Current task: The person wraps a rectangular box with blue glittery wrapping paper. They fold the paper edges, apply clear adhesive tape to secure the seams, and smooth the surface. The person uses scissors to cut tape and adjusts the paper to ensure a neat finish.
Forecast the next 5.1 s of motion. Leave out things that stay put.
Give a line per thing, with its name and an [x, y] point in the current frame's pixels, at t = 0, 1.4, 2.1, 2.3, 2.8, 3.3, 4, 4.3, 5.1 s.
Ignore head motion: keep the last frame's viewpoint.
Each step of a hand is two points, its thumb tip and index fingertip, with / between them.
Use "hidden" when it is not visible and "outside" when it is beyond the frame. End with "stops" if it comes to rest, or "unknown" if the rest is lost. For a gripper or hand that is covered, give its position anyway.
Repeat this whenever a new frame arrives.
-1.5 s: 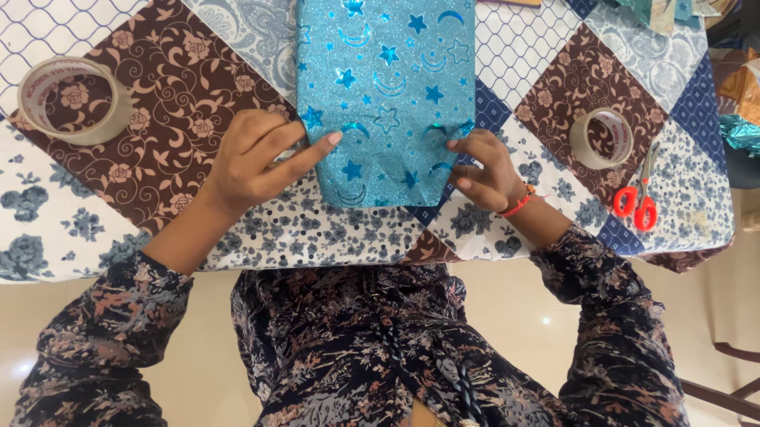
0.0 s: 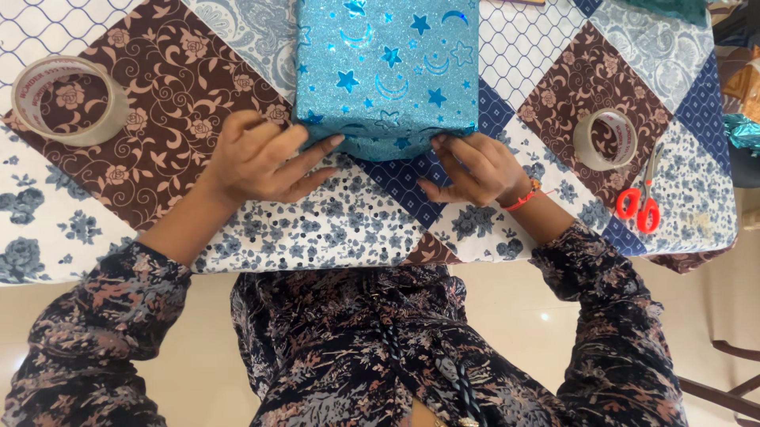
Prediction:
box wrapped in blue glittery paper: [387, 62] [383, 55] stops
left hand: [335, 171]/[337, 136] [340, 115]/[420, 123] [358, 118]/[435, 128] [363, 120]/[432, 130] [364, 118]/[430, 132] [369, 113]/[435, 130] [368, 124]/[435, 130] [376, 124]/[428, 130] [379, 130]/[379, 121]
right hand: [421, 172]/[442, 144] [418, 142]/[481, 108] [531, 190]/[585, 185] [503, 188]/[529, 190] [433, 166]/[432, 162] [415, 150]/[420, 146] [423, 147]/[419, 150] [422, 148]/[425, 157] [412, 155]/[409, 156]

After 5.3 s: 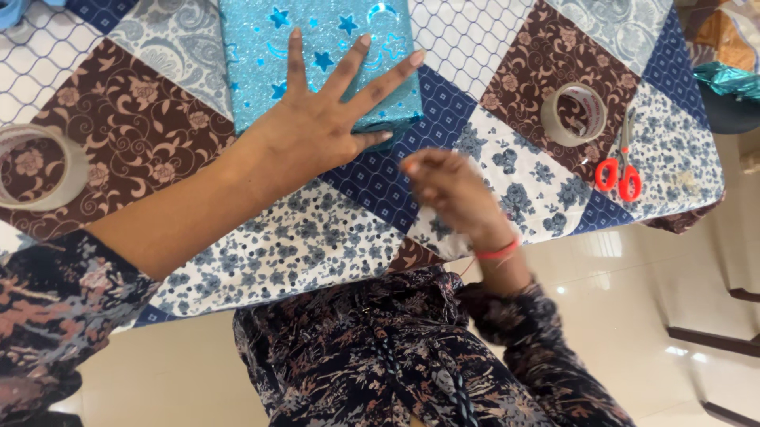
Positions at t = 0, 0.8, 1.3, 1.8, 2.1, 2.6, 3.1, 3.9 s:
box wrapped in blue glittery paper: [321, 57] [322, 32] [322, 35] [326, 34] [327, 43] [325, 50] [326, 49] [332, 51]
left hand: [324, 124]/[393, 133] [326, 121]/[390, 126] [317, 121]/[388, 127] [322, 121]/[391, 127] [321, 118]/[393, 126] [323, 123]/[393, 126] [331, 123]/[399, 125] [336, 143]/[336, 133]
right hand: [415, 162]/[406, 165] [605, 67]/[621, 69] [564, 128]/[586, 122] [590, 131]/[598, 131] [559, 138]/[570, 135] [404, 161]/[420, 149] [394, 141]/[425, 152] [396, 134]/[420, 144]

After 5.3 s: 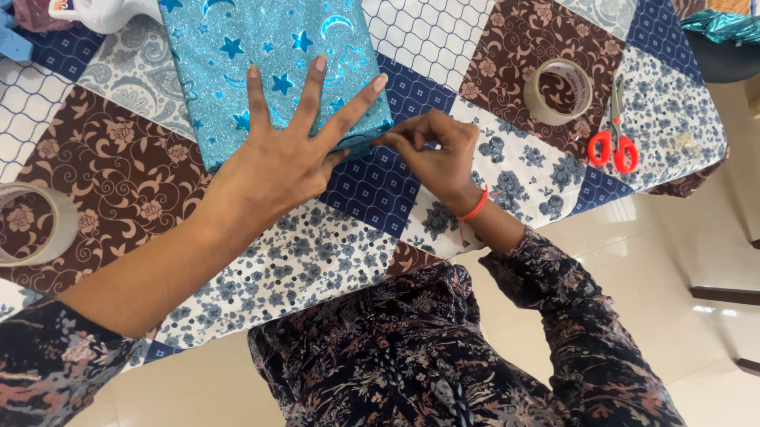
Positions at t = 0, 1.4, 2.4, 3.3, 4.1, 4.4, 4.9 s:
box wrapped in blue glittery paper: [275, 69] [272, 74] [254, 90] [254, 90] [264, 77] [268, 77] [262, 77]
left hand: [299, 162]/[311, 148] [299, 183]/[328, 160] [369, 304]/[384, 299] [244, 175]/[146, 141] [236, 189]/[245, 169] [226, 192]/[253, 162] [233, 189]/[247, 165]
right hand: [388, 132]/[419, 148] [629, 139]/[636, 135] [590, 111]/[596, 102] [306, 225]/[296, 226] [278, 186]/[270, 194] [258, 188]/[262, 196] [248, 183]/[254, 190]

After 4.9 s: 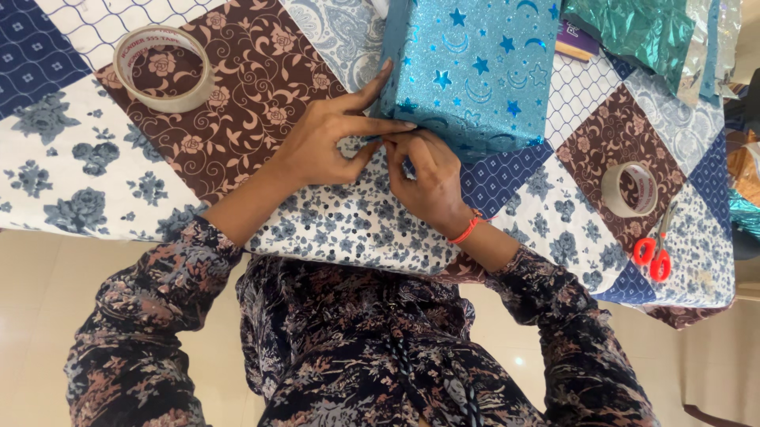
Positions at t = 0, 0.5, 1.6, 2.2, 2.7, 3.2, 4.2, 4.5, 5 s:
box wrapped in blue glittery paper: [471, 69] [473, 70] [475, 69] [475, 72] [475, 74] [469, 76] [492, 43] [492, 43] [477, 13]
left hand: [370, 144]/[406, 129] [361, 132]/[398, 130] [357, 131]/[402, 132] [386, 143]/[405, 132] [392, 135]/[403, 131] [362, 136]/[402, 136] [409, 184]/[350, 24] [407, 154]/[358, 17] [402, 73]/[352, 9]
right hand: [391, 145]/[399, 151] [390, 154]/[402, 148] [410, 147]/[434, 159] [412, 141]/[433, 160] [419, 141]/[455, 172] [419, 156]/[451, 188] [630, 385]/[670, 384] [654, 404]/[709, 397] [627, 367]/[702, 341]

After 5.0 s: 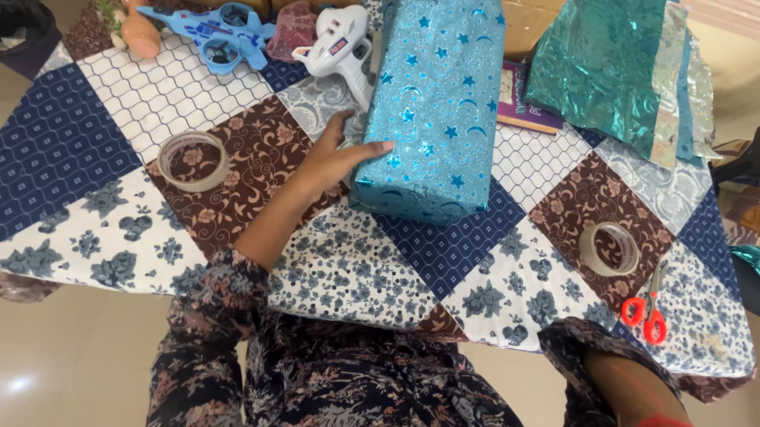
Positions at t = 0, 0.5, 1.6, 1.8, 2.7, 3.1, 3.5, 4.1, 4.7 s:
box wrapped in blue glittery paper: [435, 101] [443, 90] [440, 127] [446, 144] [442, 158] [447, 165] [441, 164] [442, 172] [487, 164]
left hand: [388, 147]/[352, 107] [370, 102]/[359, 88] [389, 153]/[376, 89] [388, 162]/[392, 105] [343, 224]/[252, 164] [424, 298]/[323, 216] [411, 270]/[331, 209] [424, 285]/[340, 202] [394, 258]/[351, 134]
right hand: [589, 372]/[645, 338] [545, 124]/[514, 136] [498, 191]/[467, 167] [489, 226]/[476, 192] [629, 149]/[589, 138] [596, 151]/[531, 138] [588, 167]/[531, 139] [581, 216]/[544, 173] [588, 283]/[567, 232]

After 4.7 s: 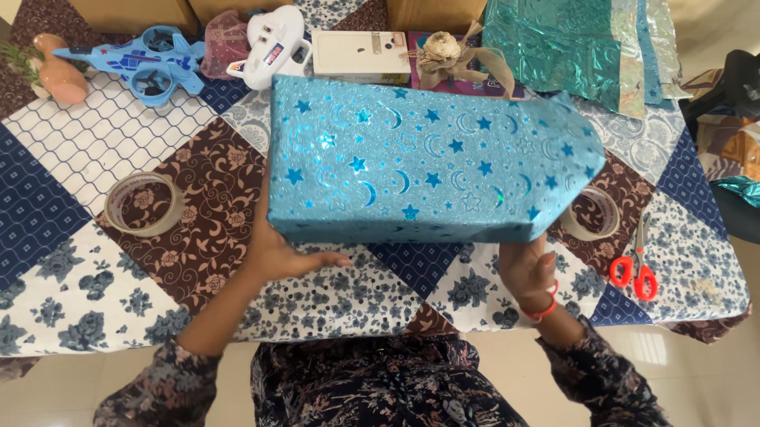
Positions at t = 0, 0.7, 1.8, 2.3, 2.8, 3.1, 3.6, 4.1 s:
box wrapped in blue glittery paper: [422, 160] [414, 165] [417, 172] [412, 179] [417, 194] [430, 207] [394, 142] [383, 110]
left hand: [346, 270]/[280, 153] [215, 100]/[288, 92] [388, 242]/[328, 196] [376, 214]/[322, 197] [361, 221]/[322, 197] [353, 206]/[326, 176] [311, 111]/[315, 78] [308, 76]/[320, 51]
right hand: [551, 260]/[525, 211] [469, 295]/[473, 255] [512, 123]/[509, 119] [467, 117]/[449, 107] [476, 150]/[452, 142] [506, 167]/[465, 134] [461, 103]/[427, 100] [469, 52]/[408, 67]

